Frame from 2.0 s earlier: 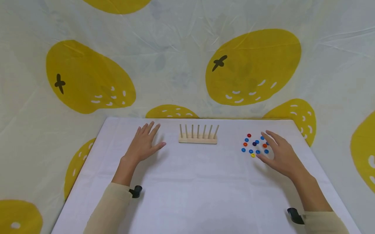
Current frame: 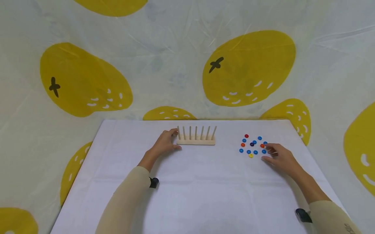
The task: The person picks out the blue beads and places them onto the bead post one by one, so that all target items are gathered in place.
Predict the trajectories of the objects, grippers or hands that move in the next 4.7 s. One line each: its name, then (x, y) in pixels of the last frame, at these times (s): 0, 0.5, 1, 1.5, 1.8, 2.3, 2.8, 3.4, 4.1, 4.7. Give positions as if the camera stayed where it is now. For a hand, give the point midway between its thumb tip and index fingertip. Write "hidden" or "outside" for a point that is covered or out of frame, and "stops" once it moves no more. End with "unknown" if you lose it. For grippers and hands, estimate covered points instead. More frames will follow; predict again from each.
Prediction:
blue bead: (264, 151) (264, 151) (264, 151) (264, 151) (264, 151) (264, 147) (252, 138) (230, 131) (203, 125) (185, 124)
right hand: (268, 153) (268, 153) (268, 154) (268, 154) (268, 154) (268, 149) (256, 141) (234, 133) (205, 127) (188, 126)

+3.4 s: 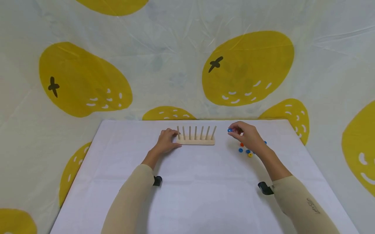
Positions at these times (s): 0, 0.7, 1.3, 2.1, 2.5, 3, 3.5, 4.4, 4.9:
blue bead: (230, 131) (202, 125) (185, 124) (177, 126) (178, 127) (178, 128) (179, 138) stops
right hand: (234, 132) (205, 126) (188, 125) (180, 127) (181, 128) (181, 129) (183, 128) (206, 124) (232, 125)

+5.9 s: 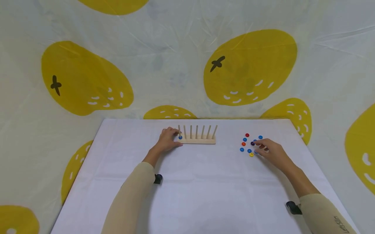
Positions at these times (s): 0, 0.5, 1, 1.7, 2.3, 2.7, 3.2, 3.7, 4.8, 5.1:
blue bead: (256, 152) (256, 152) (256, 151) (255, 149) (246, 138) (236, 131) (220, 123) (202, 122) (179, 123) (179, 125)
right hand: (259, 148) (259, 152) (259, 153) (259, 151) (251, 140) (240, 133) (223, 124) (205, 123) (182, 125) (181, 126)

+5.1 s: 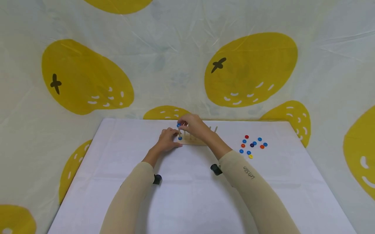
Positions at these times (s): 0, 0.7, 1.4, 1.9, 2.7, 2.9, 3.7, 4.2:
blue bead: (179, 125) (179, 127) (180, 137) stops
right hand: (182, 126) (183, 128) (184, 128) (190, 125) (219, 127) (229, 131) (250, 149) (251, 154)

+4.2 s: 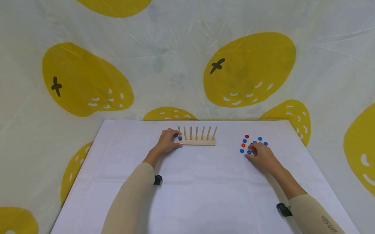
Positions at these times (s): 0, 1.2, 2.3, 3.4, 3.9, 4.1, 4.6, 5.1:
blue bead: (249, 152) (249, 149) (221, 128) (186, 123) (179, 126) stops
right hand: (251, 154) (252, 151) (224, 130) (188, 125) (182, 126) stops

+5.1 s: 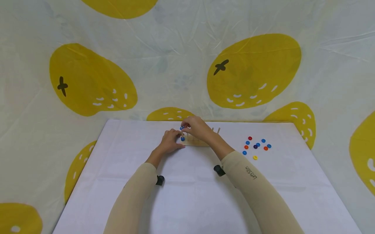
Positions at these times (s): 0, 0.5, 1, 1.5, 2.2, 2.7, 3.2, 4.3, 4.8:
blue bead: (182, 128) (183, 137) stops
blue bead: (244, 153) (244, 153) (244, 153) (244, 153) (244, 153) (244, 153) (244, 152) (241, 145) (229, 132)
right hand: (185, 129) (186, 129) (192, 126) (213, 126) (246, 139) (250, 150) (248, 154) (245, 146) (233, 134)

